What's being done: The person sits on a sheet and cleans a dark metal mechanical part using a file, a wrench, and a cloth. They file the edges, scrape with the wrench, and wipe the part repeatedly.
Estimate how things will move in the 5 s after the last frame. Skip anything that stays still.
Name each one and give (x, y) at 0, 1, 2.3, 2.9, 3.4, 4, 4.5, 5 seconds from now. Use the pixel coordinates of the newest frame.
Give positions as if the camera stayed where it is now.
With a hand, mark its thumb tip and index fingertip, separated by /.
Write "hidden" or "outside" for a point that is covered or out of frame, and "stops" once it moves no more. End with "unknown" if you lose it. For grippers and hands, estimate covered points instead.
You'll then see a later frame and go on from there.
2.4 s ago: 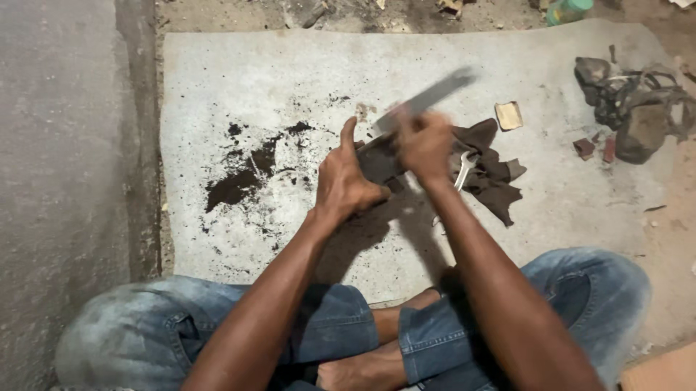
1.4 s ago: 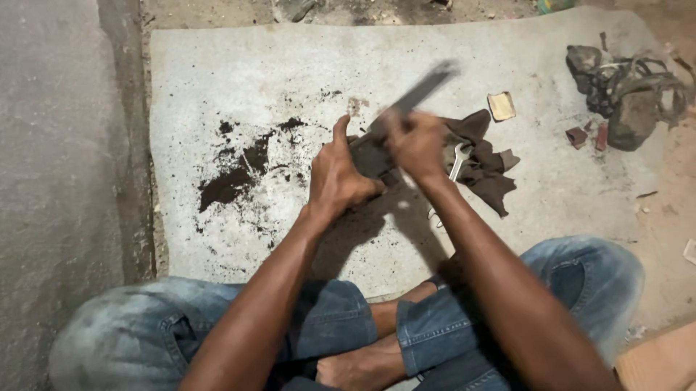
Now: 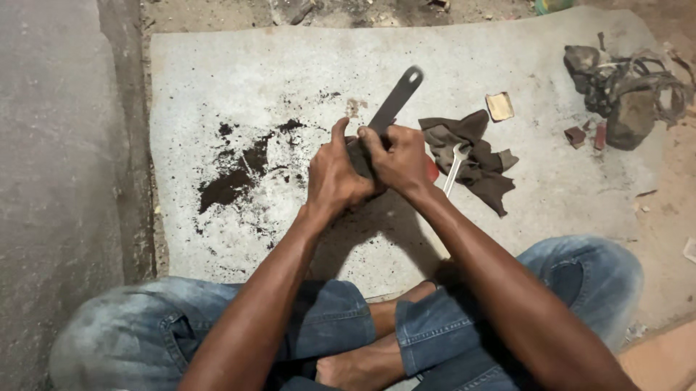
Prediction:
dark finned metal engine part: (362, 159) (360, 156) (369, 156) (368, 151) (359, 155) (374, 150) stops
flat metal file: (391, 105) (396, 103) (409, 92) (366, 131) (379, 118) (454, 87) (456, 109) (436, 94)
left hand: (369, 172)/(338, 115) (367, 169)/(338, 114) (378, 183)/(342, 118) (361, 167)/(340, 121) (370, 177)/(338, 115) (377, 182)/(344, 117) stops
right hand: (362, 128)/(378, 150) (365, 125)/(370, 146) (381, 112)/(382, 140) (350, 145)/(361, 156) (359, 137)/(378, 157) (415, 84)/(401, 108) (418, 120)/(421, 138) (405, 99)/(403, 130)

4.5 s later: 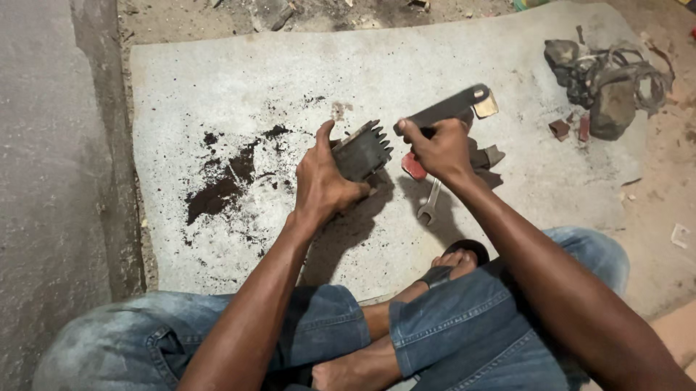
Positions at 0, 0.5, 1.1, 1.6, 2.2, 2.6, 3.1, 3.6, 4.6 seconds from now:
flat metal file: (442, 111) (419, 96) (439, 88) (404, 100) (433, 90) (419, 103) (427, 99) (455, 103) (435, 118)
left hand: (366, 185)/(329, 121) (367, 187)/(332, 119) (368, 188)/(329, 121) (365, 189)/(325, 125) (366, 192)/(334, 128) (369, 193)/(342, 129) (366, 194)/(332, 132) (353, 191)/(333, 148) (355, 192)/(343, 149)
right hand: (403, 123)/(408, 141) (388, 103)/(389, 133) (399, 111)/(407, 139) (391, 109)/(395, 126) (393, 122)/(403, 143) (383, 129)/(394, 148) (411, 113)/(416, 124) (419, 124)/(423, 128) (415, 128)/(414, 137)

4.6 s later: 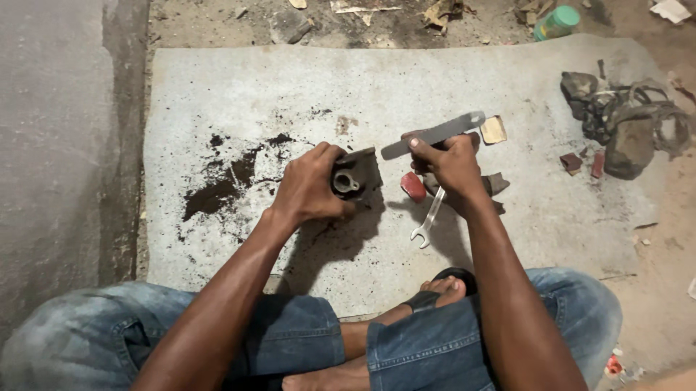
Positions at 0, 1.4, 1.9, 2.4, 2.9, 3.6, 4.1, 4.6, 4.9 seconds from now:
flat metal file: (433, 136) (381, 178) (368, 181) (367, 179) (364, 178) (391, 174) (406, 150) (376, 174) (404, 158)
right hand: (412, 145)/(412, 153) (383, 189)/(373, 176) (367, 185)/(361, 179) (374, 186)/(367, 168) (369, 181)/(367, 177) (388, 187)/(378, 168) (392, 156)/(393, 155) (371, 168)/(373, 164) (374, 170)/(374, 167)

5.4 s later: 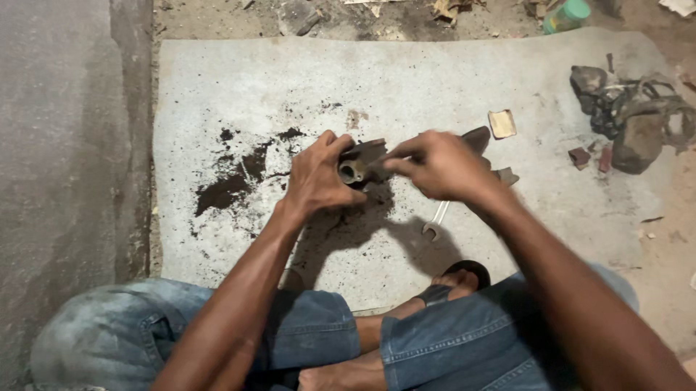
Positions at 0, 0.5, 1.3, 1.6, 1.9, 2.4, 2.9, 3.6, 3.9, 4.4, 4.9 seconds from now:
dark finned metal engine part: (361, 165) (360, 165) (353, 166) (355, 169) (360, 169) (381, 192) (384, 194) (383, 191) (381, 191) (381, 191) (362, 185)
flat metal file: (400, 161) (421, 142) (415, 167) (447, 135) (455, 122) (455, 122) (431, 145) (438, 133) (447, 132) (470, 122) (388, 197)
left hand: (367, 195)/(352, 153) (364, 194)/(350, 152) (359, 196)/(336, 149) (363, 197)/(337, 153) (366, 196)/(344, 156) (383, 229)/(371, 166) (386, 227)/(377, 169) (383, 226)/(366, 171) (382, 227)/(366, 170) (381, 225)/(366, 170) (361, 211)/(348, 168)
right hand: (390, 169)/(389, 168) (410, 156)/(402, 152) (404, 181)/(394, 166) (453, 144)/(442, 113) (458, 128)/(468, 72) (505, 76)/(465, 83) (495, 102)/(463, 122) (514, 91)/(478, 113) (535, 87)/(494, 108) (543, 86)/(500, 105) (436, 183)/(454, 181)

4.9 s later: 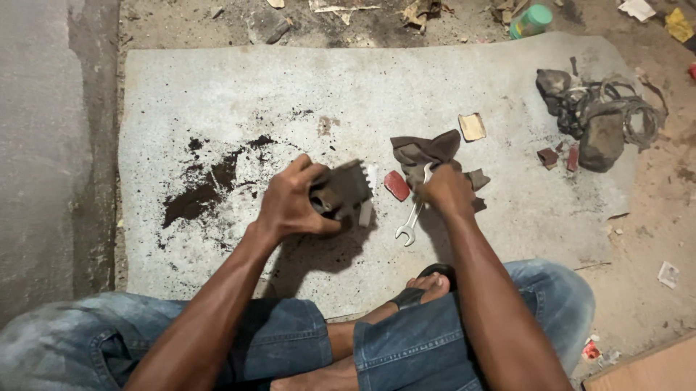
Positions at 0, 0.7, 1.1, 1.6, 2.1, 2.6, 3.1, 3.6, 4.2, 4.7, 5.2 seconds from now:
silver open-end wrench: (419, 205) (383, 166) (382, 161) (387, 149) (384, 154) (371, 185) (368, 184) (369, 183) (371, 176) (382, 165) (378, 172)
right hand: (414, 185)/(433, 183) (393, 170)/(389, 170) (378, 173)/(382, 190) (376, 163)/(377, 179) (382, 148)/(381, 164) (377, 176)/(381, 195) (374, 175)/(386, 199) (371, 174)/(387, 203) (376, 162)/(388, 196) (388, 153)/(392, 190) (385, 161)/(390, 195)

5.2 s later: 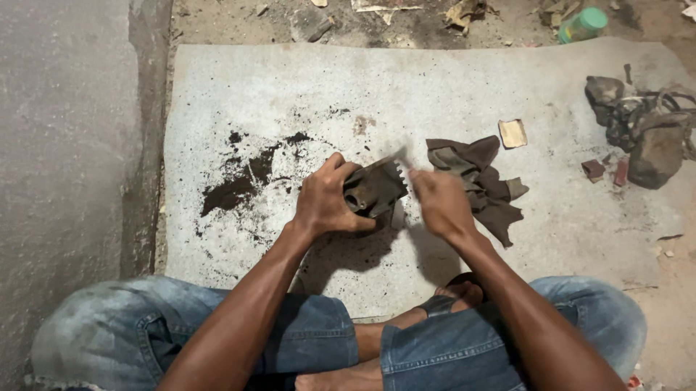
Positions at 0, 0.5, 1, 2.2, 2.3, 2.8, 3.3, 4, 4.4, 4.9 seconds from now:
dark finned metal engine part: (373, 189) (371, 192) (371, 191) (366, 174) (365, 175) (359, 167) (360, 164) (366, 160) (368, 158) (378, 160)
silver open-end wrench: (413, 174) (406, 185) (404, 198) (422, 148) (437, 142) (421, 148) (402, 184) (440, 144) (411, 180) (453, 148)
left hand: (376, 221)/(357, 171) (377, 220)/(356, 174) (377, 216)/(358, 176) (380, 203)/(345, 167) (377, 200)/(345, 165) (369, 190)/(338, 155) (377, 183)/(344, 152) (388, 180)/(352, 149) (399, 176)/(351, 150) (403, 180)/(355, 151)
right hand: (421, 163)/(423, 198) (429, 162)/(428, 195) (412, 188)/(428, 216) (422, 148)/(422, 179) (422, 151)/(420, 166) (424, 152)/(420, 178) (412, 178)/(421, 204) (432, 155)/(431, 177) (414, 172)/(422, 190) (439, 157)/(434, 175)

